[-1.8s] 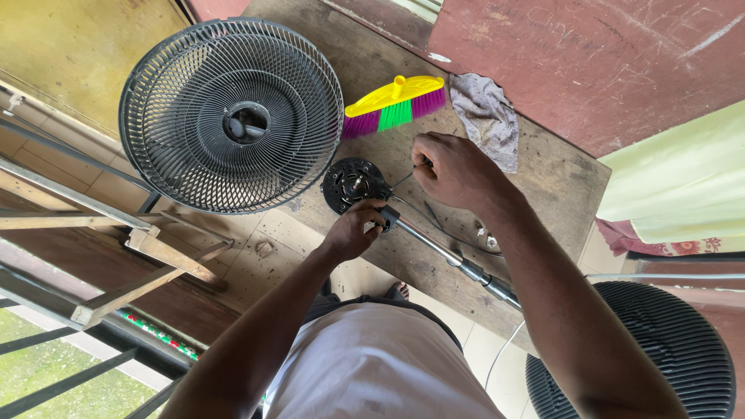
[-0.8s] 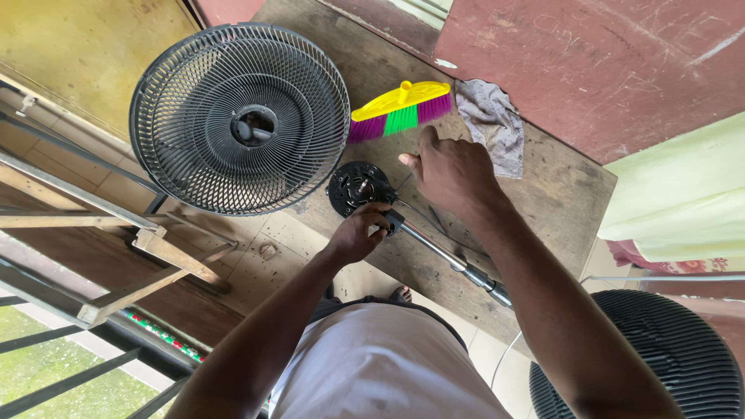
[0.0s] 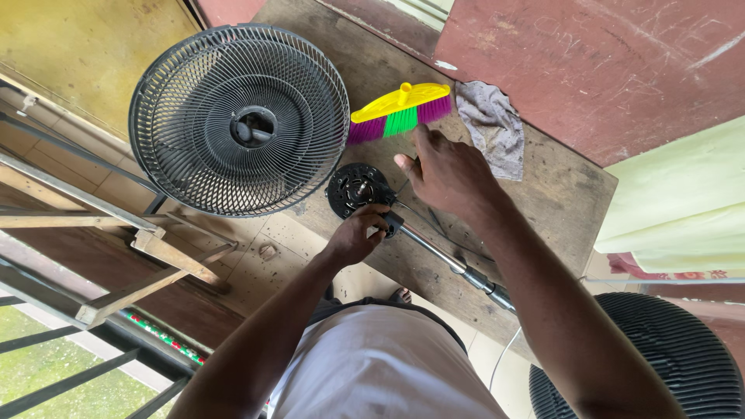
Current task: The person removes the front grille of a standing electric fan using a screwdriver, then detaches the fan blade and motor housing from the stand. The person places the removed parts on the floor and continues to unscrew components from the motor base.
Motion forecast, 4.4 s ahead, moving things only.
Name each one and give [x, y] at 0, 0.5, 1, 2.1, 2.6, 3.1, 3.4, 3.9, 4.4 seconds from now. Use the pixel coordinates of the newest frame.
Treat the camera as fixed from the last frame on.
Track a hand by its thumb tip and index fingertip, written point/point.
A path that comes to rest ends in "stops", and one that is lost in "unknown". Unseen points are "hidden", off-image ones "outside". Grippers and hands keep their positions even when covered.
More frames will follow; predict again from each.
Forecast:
black-handled screwdriver: [407, 182] [413, 170] [418, 165] [412, 176] [410, 175] [408, 182] [412, 176] stops
right hand: [404, 161]/[422, 146] [406, 154]/[416, 151] [413, 140]/[430, 135] [418, 159]/[439, 145] [412, 161]/[417, 145] [418, 184]/[411, 177] [421, 174]/[420, 165] [402, 157]/[435, 158] [422, 180]/[427, 170]

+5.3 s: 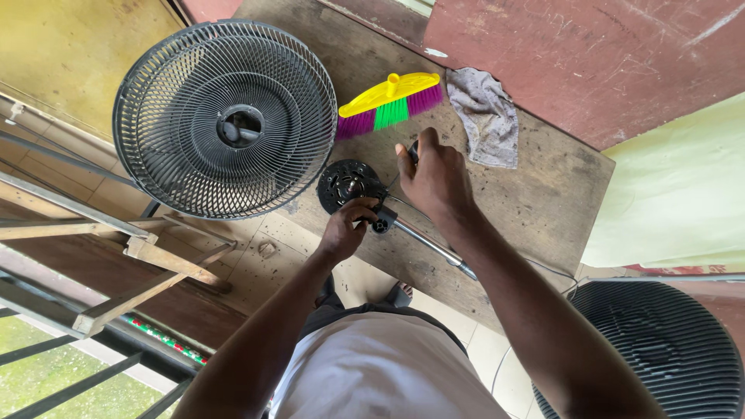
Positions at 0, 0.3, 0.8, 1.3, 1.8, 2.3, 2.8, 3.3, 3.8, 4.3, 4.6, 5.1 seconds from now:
black-handled screwdriver: [404, 168] [405, 175] [405, 177] [404, 173] [406, 169] [507, 186] [542, 252] [547, 274] [543, 253] [506, 214] [475, 211] [455, 211]
small screw: hidden hidden hidden hidden hidden hidden hidden hidden [458, 206] [431, 188] [405, 189] [354, 209]
left hand: [365, 224]/[374, 220] [368, 223]/[374, 220] [368, 222]/[373, 219] [368, 221]/[372, 218] [367, 223]/[371, 220] [395, 221]/[397, 212] [453, 230]/[455, 228] [452, 236]/[456, 233] [457, 206]/[458, 206] [427, 187]/[432, 188] [400, 191]/[406, 187] [350, 216]/[352, 207]
right hand: [400, 148]/[419, 149] [407, 159]/[415, 128] [406, 167]/[420, 147] [408, 163]/[431, 136] [406, 162]/[424, 156] [539, 181]/[542, 188] [562, 260]/[563, 262] [570, 285]/[570, 287] [570, 266]/[568, 266] [540, 230]/[537, 226] [536, 227]/[519, 222] [461, 183]/[467, 185]

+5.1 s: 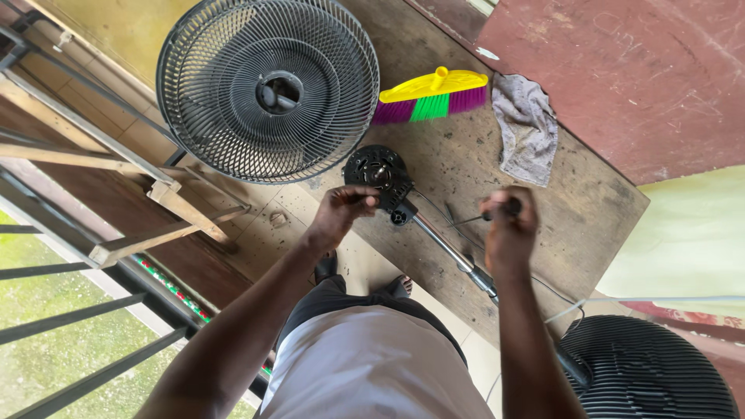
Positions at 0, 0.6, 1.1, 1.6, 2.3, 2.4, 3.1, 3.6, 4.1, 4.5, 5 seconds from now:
black-handled screwdriver: [481, 216] [413, 214] [409, 216] [407, 212] [399, 212] [405, 210] [409, 206] [411, 204] [412, 206] stops
left hand: [372, 201]/[375, 193] [391, 209]/[393, 191] [389, 223]/[388, 211] [391, 224]/[343, 170] [388, 217]/[336, 169] [386, 222]/[338, 170] [385, 221]/[371, 163] [387, 218]/[371, 167] [398, 219]/[371, 163] [396, 219]/[364, 152] [388, 221]/[356, 150]
right hand: [494, 189]/[499, 193] [396, 215]/[401, 204] [394, 226]/[397, 220] [394, 217]/[397, 213] [387, 212]/[389, 208] [395, 208]/[397, 203] [399, 207]/[401, 202] stops

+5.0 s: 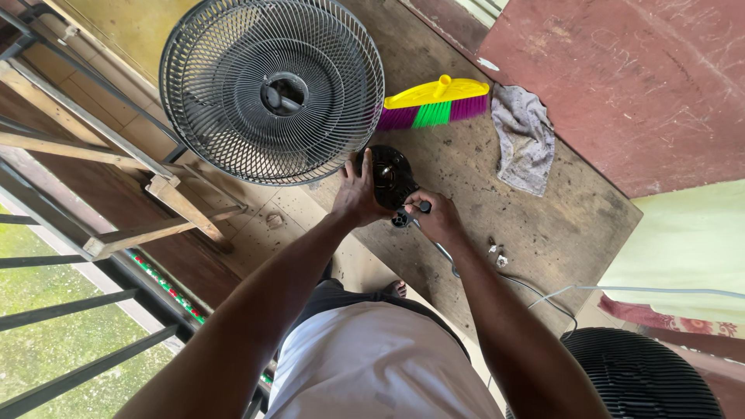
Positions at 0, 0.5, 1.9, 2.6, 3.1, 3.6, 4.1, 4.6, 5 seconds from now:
black-handled screwdriver: [421, 206] [416, 207] [406, 206] [439, 187] [451, 203] [439, 210] [429, 203] [408, 195] [409, 198]
left hand: [392, 221]/[362, 150] [391, 223]/[359, 160] [397, 220]/[357, 164] [385, 215]/[382, 191] [391, 221]/[389, 210] stops
right hand: [405, 209]/[409, 203] [401, 209]/[405, 205] [396, 211]/[405, 210] [438, 175]/[444, 182] [460, 206]/[470, 200] [445, 210]/[452, 203] [430, 204]/[440, 197] [402, 198]/[422, 185] [406, 197]/[429, 185]

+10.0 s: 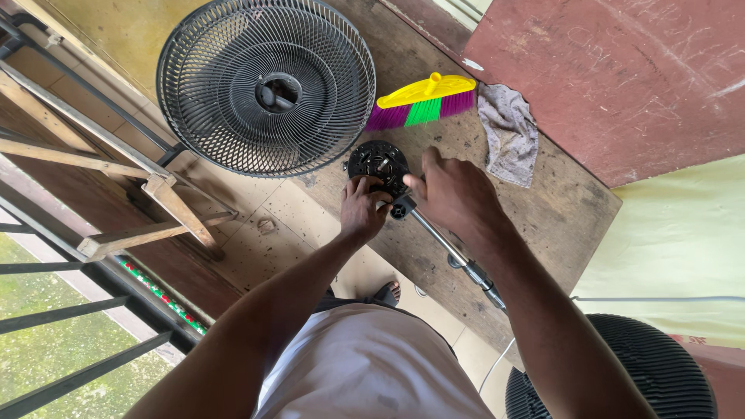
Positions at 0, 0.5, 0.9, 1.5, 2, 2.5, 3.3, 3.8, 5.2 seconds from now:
right hand: [415, 186]/[437, 174] [426, 177]/[446, 178] [421, 181]/[436, 174] [410, 188]/[419, 169] [420, 197]/[435, 179] [412, 185]/[430, 179] [413, 198]/[428, 187] [424, 189]/[445, 177] [422, 180]/[437, 184]

